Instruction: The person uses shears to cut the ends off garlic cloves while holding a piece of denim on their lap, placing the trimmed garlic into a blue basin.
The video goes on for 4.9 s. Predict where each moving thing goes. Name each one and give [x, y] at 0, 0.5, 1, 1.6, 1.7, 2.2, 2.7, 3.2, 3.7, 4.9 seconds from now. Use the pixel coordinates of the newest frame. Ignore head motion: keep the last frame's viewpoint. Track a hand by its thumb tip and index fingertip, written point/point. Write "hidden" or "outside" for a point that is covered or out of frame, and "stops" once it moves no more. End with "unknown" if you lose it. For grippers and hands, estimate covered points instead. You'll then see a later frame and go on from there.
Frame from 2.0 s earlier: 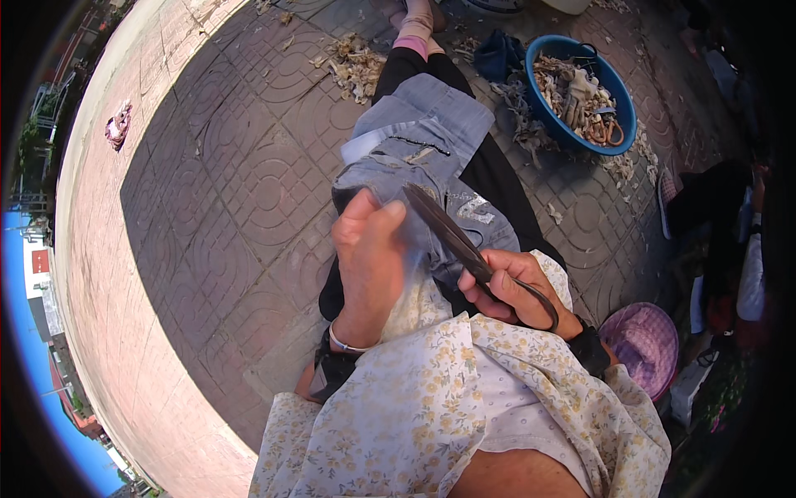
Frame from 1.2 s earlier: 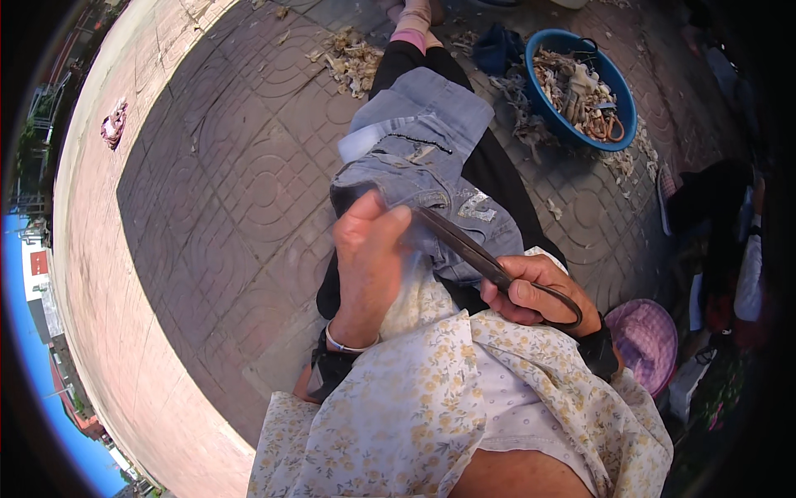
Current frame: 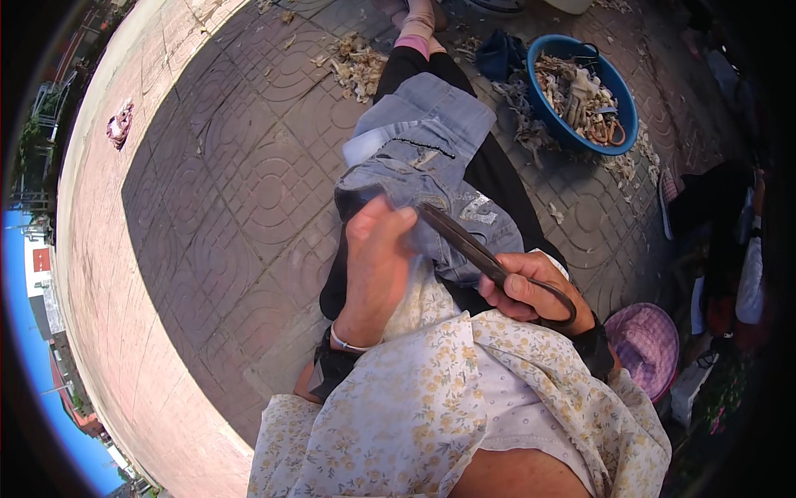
large black shears: [490, 266] [511, 226] [496, 251] [489, 264] [491, 264] [492, 263] [526, 186] [486, 264] stops
left hand: [407, 211]/[421, 182] [449, 238]/[462, 232] [392, 211]/[394, 204] [398, 213]/[402, 205] [399, 213]/[403, 205] [398, 213]/[408, 204] [427, 228]/[433, 219] [388, 208]/[392, 203] [387, 211]/[398, 195] [396, 215]/[401, 206]
right hand: [509, 281]/[491, 298] [536, 225]/[499, 251] [510, 266]/[492, 281] [507, 280]/[491, 297] [508, 280]/[492, 297] [507, 277]/[493, 296] [539, 187]/[506, 214] [502, 279]/[486, 293] [501, 280]/[489, 295] [504, 272]/[488, 291]

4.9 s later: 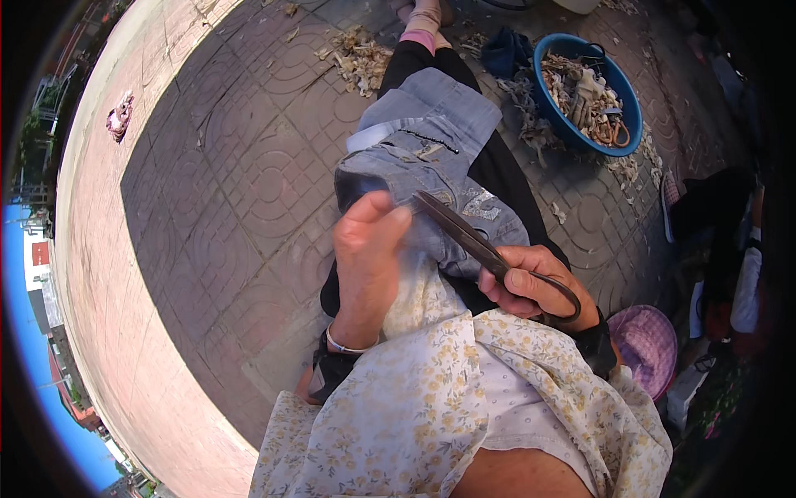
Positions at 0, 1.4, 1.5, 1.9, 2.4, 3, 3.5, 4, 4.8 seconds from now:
large black shears: [493, 259] [523, 201] [527, 197] [502, 266] [500, 269] [496, 266] [496, 263] [497, 266] [536, 199]
left hand: [401, 213]/[406, 203] [435, 234]/[445, 218] [429, 226]/[436, 212] [400, 211]/[409, 198] [404, 214]/[405, 198] [405, 210]/[421, 181] [403, 211]/[422, 179] [406, 211]/[424, 180] [436, 230]/[445, 215]
right hand: [510, 273]/[493, 291] [535, 208]/[504, 230] [540, 206]/[507, 228] [517, 282]/[499, 297] [515, 285]/[499, 299] [511, 281]/[495, 294] [513, 279]/[495, 293] [516, 279]/[495, 293] [550, 214]/[510, 231]

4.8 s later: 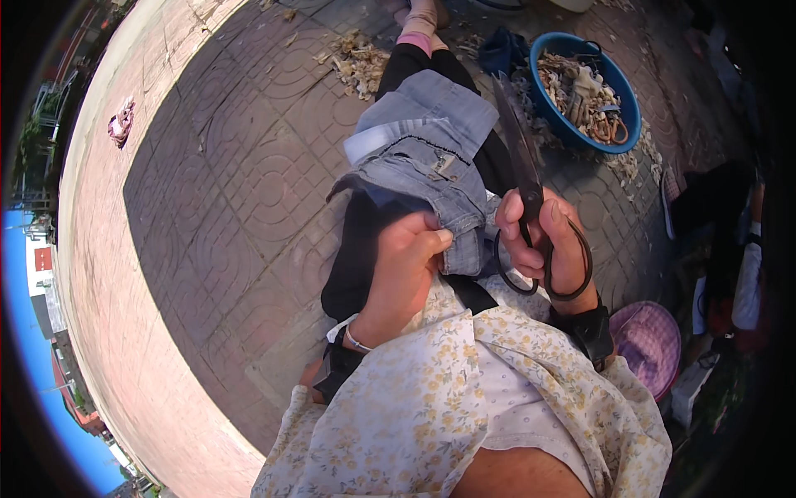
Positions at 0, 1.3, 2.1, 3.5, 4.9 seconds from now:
large black shears: [532, 197] [495, 264] stops
left hand: [434, 229]/[443, 214] [402, 217]/[408, 205] [405, 213]/[415, 194] [404, 211]/[407, 198] [404, 216]/[408, 206]
right hand: [546, 211]/[508, 228] [512, 276]/[496, 295] [509, 278]/[493, 293] [513, 285]/[498, 297] [516, 283]/[496, 297]

